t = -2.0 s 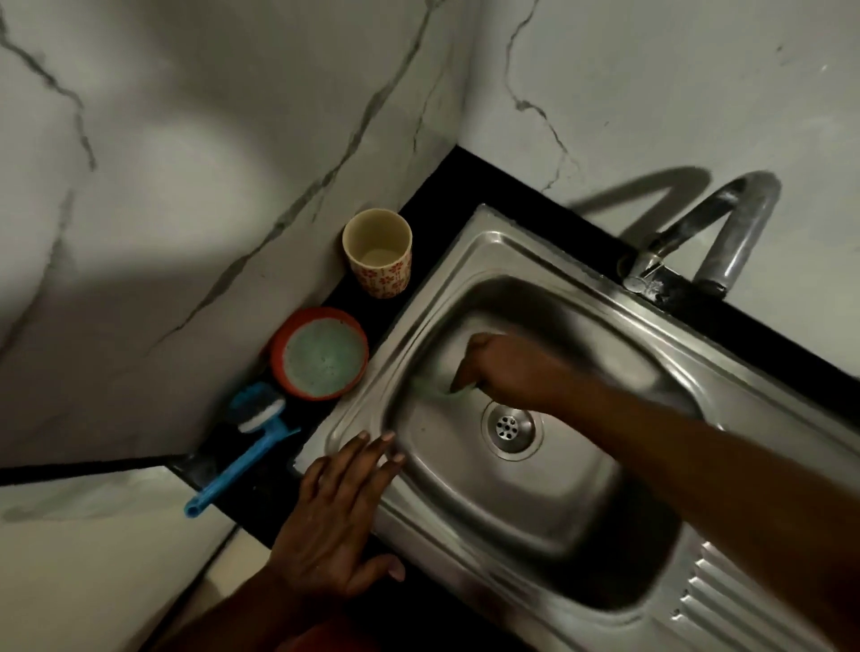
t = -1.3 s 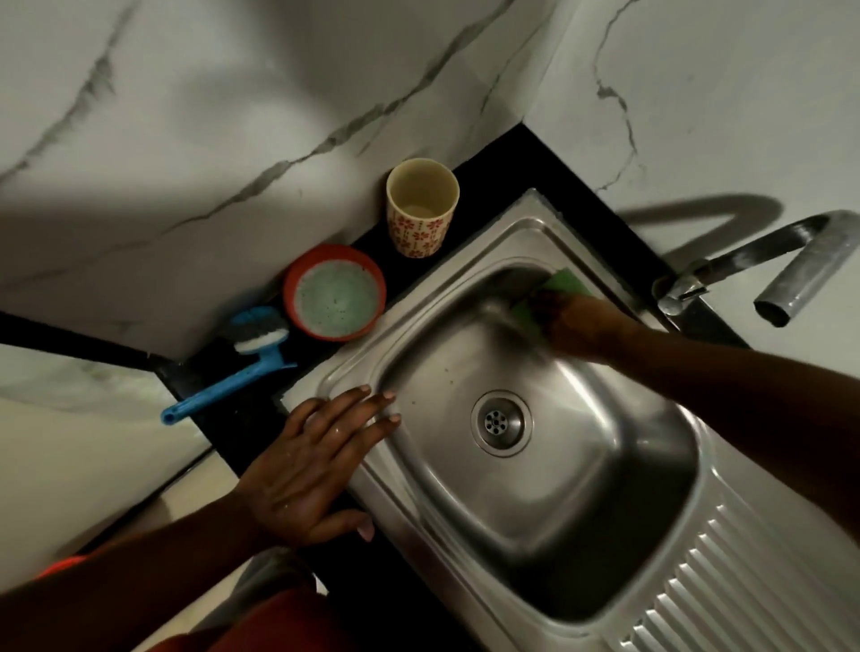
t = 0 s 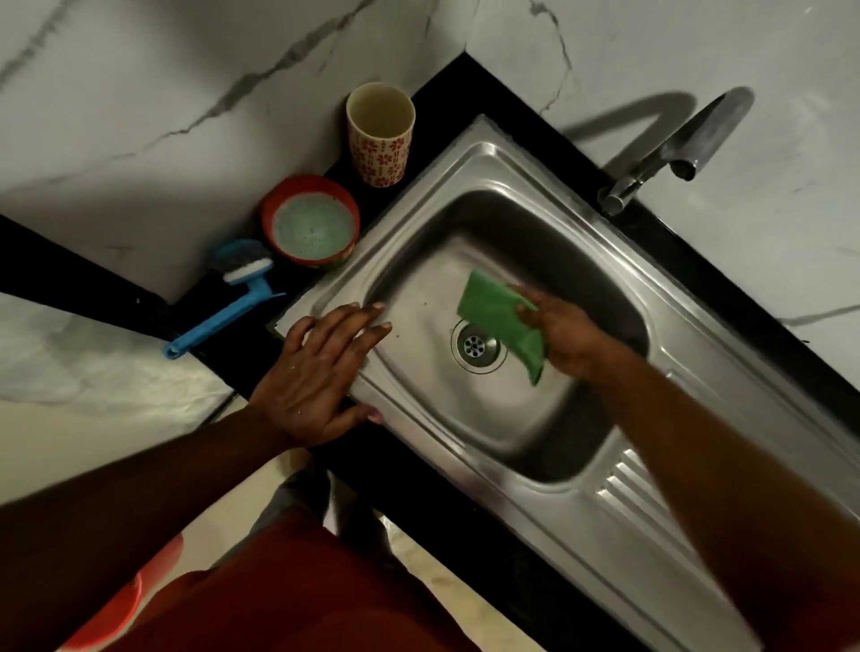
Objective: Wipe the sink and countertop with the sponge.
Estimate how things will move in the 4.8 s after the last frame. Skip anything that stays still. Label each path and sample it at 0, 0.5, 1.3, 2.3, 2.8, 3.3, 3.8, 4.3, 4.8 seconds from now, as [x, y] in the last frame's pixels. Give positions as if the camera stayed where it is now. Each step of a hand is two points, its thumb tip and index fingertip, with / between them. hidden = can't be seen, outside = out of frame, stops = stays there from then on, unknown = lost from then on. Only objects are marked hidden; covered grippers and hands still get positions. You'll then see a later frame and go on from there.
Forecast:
green sponge cloth: [503, 320] [545, 334] [478, 393] [386, 308] [459, 270] [532, 334] [533, 351] [481, 394] [470, 263]
right hand: [516, 308]/[503, 289] [552, 363]/[545, 334] [465, 419]/[466, 416] [396, 361]/[382, 337] [459, 298]/[445, 260] [501, 350]/[539, 321] [526, 363]/[532, 338] [491, 417]/[497, 395] [470, 279]/[479, 258]

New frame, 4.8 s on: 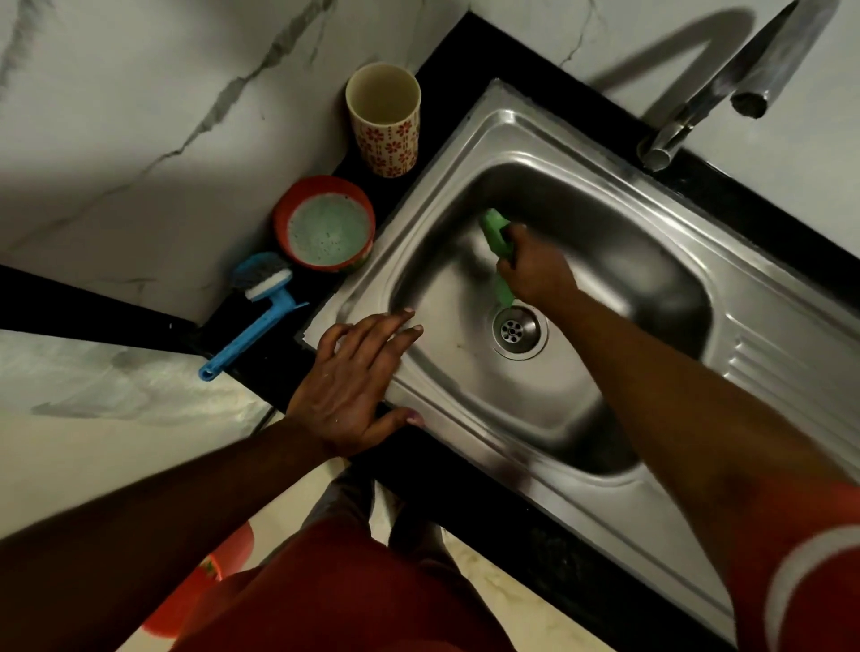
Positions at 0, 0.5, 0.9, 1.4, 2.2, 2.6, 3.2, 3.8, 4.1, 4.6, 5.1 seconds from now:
green sponge cloth: [499, 245] [515, 349] [438, 352] [556, 288] [513, 335] [597, 317] [505, 372] [513, 346] [427, 318] [484, 334] [535, 323]
right hand: [500, 262]/[507, 238] [534, 351]/[530, 339] [465, 375]/[438, 359] [579, 315]/[563, 280] [529, 323]/[526, 321] [588, 342]/[595, 337] [525, 407]/[502, 379] [527, 363]/[512, 332] [434, 341]/[421, 308] [485, 353]/[483, 326] [550, 336]/[542, 313]

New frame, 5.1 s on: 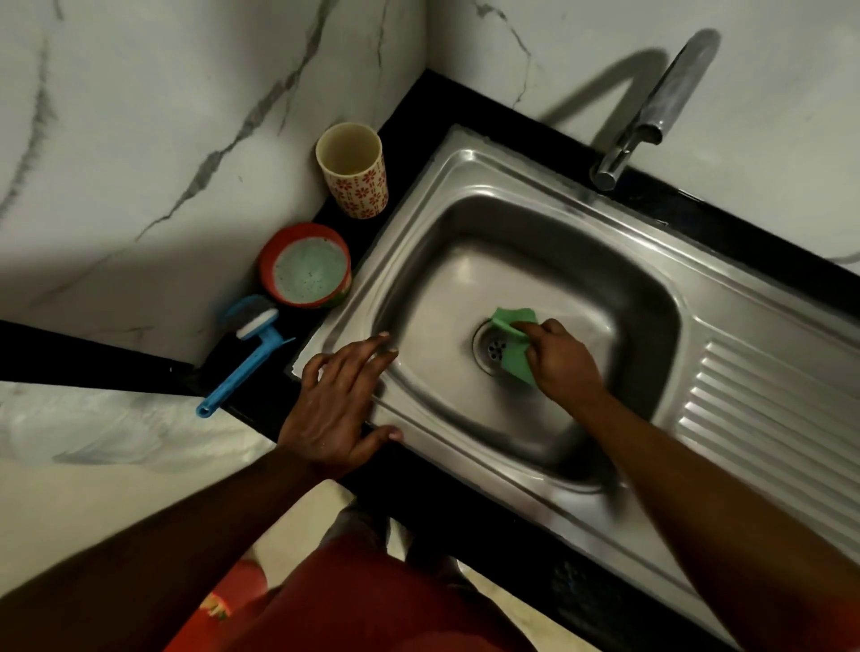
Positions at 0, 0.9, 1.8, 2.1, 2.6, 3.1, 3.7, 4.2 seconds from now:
green sponge cloth: [515, 340] [563, 348] [422, 322] [496, 344] [510, 334] [483, 252] [456, 171] [418, 103]
left hand: [405, 424]/[394, 349] [423, 437]/[416, 360] [392, 440]/[393, 375] [395, 439]/[394, 374] [458, 383]/[431, 321] [461, 285]/[451, 273] [445, 201]/[430, 198] [451, 173]/[429, 161]
right hand: [529, 351]/[521, 330] [580, 363]/[564, 341] [436, 351]/[423, 327] [499, 365]/[494, 350] [531, 352]/[511, 331] [503, 278]/[493, 250] [510, 140]/[472, 139] [455, 49]/[424, 65]

